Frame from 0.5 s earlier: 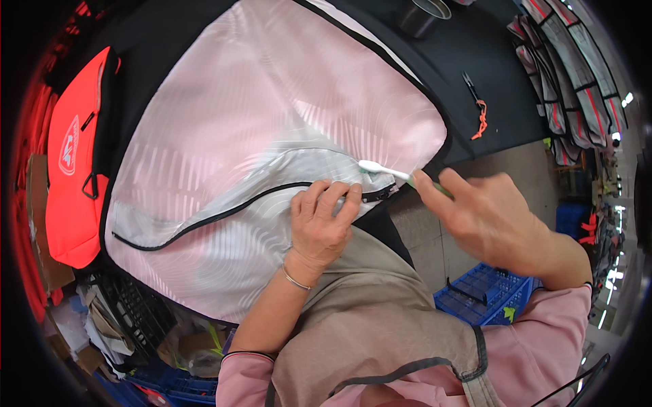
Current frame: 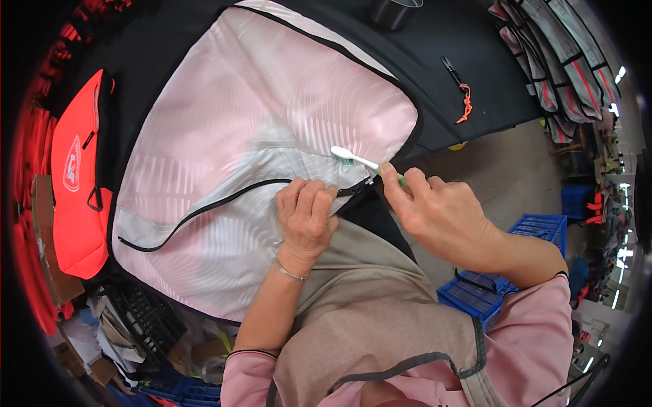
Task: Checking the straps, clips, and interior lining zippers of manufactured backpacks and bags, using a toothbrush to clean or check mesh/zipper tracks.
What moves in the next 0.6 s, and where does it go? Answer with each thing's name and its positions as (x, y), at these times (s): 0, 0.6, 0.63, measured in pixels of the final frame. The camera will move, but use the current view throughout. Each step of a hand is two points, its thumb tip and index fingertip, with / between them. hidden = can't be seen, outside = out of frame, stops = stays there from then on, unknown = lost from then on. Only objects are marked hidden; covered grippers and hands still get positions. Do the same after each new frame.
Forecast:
pink and gray bag with black trim: (260, 161) (193, 117) (178, 114)
white and green toothbrush: (375, 167) (487, 74) (485, 70)
left hand: (324, 210)/(331, 190) (204, 80)/(193, 75) (192, 49)/(181, 47)
right hand: (418, 206)/(399, 174) (499, 95)/(497, 78) (498, 91)/(497, 75)

